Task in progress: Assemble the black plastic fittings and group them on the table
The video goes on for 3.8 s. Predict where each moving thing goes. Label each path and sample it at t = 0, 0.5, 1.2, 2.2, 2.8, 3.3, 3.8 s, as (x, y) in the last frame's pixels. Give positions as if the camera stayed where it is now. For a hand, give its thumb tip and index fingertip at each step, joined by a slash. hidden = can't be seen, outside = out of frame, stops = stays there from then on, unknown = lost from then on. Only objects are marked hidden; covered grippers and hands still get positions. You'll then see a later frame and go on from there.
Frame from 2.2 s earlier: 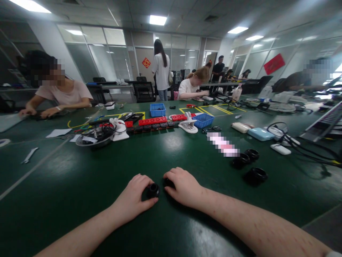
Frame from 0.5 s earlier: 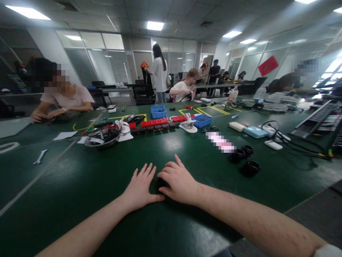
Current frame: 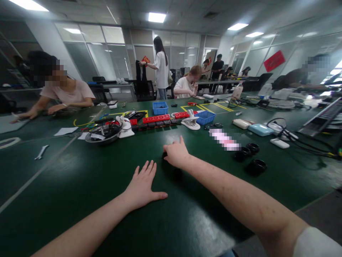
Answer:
small black threaded fitting: (166, 155) (175, 148) (195, 165) hidden (282, 178) (273, 161) (267, 159)
right hand: (165, 158)/(166, 153) (175, 147)/(176, 143) (195, 165)/(195, 162) unknown

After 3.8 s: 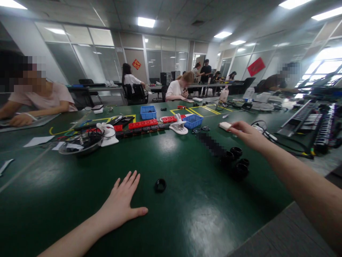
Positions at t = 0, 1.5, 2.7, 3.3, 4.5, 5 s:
black plastic cap nut: (160, 186) (160, 186) hidden hidden (240, 202) (266, 187)

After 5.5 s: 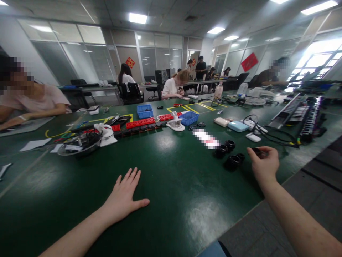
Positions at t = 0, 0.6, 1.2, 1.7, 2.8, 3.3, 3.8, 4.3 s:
black plastic cap nut: (258, 153) (244, 153) (241, 154) (228, 146) (204, 150) (179, 154) (161, 160) (154, 165)
black cable gland body: (221, 151) (221, 151) (221, 151) (221, 151) (205, 155) (179, 159) (161, 164) (154, 169)
right hand: (247, 147)/(257, 146) (238, 153)/(239, 148) (239, 153)/(240, 149) (224, 146)/(224, 143) (203, 151)/(206, 152) (177, 158)/(180, 158) (159, 164)/(161, 163) (153, 171)/(154, 169)

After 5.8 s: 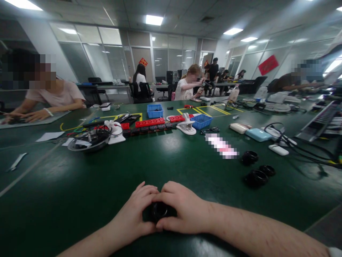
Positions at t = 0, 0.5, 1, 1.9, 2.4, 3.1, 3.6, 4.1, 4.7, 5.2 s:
black plastic cap nut: (161, 209) (156, 209) (155, 208) (157, 216) (160, 217) (154, 217) (153, 218) (160, 212) (154, 216) (155, 214)
black cable gland body: (158, 213) (150, 213) (150, 213) (149, 217) (151, 219) (147, 218) (147, 218) (151, 213) (148, 217) (149, 216)
left hand: (159, 227)/(165, 200) (163, 228)/(164, 204) (163, 227)/(165, 206) (158, 231)/(166, 199) (160, 227)/(167, 198) (155, 224)/(166, 198) (155, 219)/(161, 196) (157, 220)/(165, 198) (160, 227)/(166, 201) (160, 226)/(166, 196)
right hand: (157, 232)/(151, 204) (157, 232)/(150, 229) (154, 242)/(154, 238) (163, 230)/(150, 223) (162, 233)/(147, 216) (160, 230)/(151, 226) (164, 227)/(154, 225) (156, 222)/(155, 208) (168, 221)/(160, 233) (169, 214)/(153, 222)

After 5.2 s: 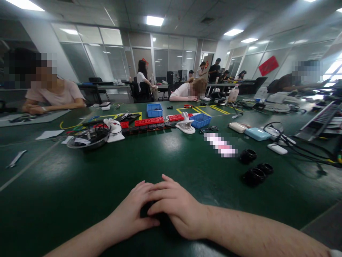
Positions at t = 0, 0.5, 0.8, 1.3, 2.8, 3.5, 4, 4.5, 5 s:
black plastic cap nut: (151, 209) (159, 205) (158, 211) (149, 212) (150, 211) (159, 202) stops
black cable gland body: (146, 211) (152, 209) (149, 212) (145, 213) (145, 212) (152, 207) (151, 209) stops
left hand: (157, 222)/(164, 193) (160, 222)/(166, 196) (154, 220)/(164, 196) (160, 222)/(163, 199) (159, 223)/(164, 200) (159, 221)/(165, 198) (160, 223)/(165, 197) (157, 225)/(163, 198) (157, 225)/(162, 202)
right hand: (165, 209)/(149, 217) (152, 223)/(151, 200) (157, 219)/(145, 209) (161, 225)/(153, 230) (164, 222)/(149, 223) (154, 214)/(151, 196) (152, 227)/(149, 200) (227, 128)/(224, 125) (243, 152)/(246, 152)

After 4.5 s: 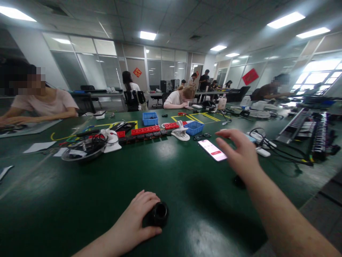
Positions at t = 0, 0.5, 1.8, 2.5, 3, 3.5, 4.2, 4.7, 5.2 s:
small black threaded fitting: (252, 171) (252, 171) (252, 171) (252, 171) (252, 171) (252, 171) (252, 171) (249, 172) (245, 172)
black cable gland with cap: (236, 161) (236, 161) (163, 150) stops
wide black cable gland: (239, 181) (239, 181) (239, 181) (239, 181) (242, 179) (164, 176) (126, 167) (129, 165) (129, 165)
right hand: (217, 138)/(214, 135) (233, 157)/(235, 157) (161, 149)/(163, 147) (210, 145)/(211, 142) (238, 178)/(234, 171) (162, 179)/(164, 173) (119, 168)/(130, 157) (212, 148)/(216, 149) (238, 172)/(240, 171)

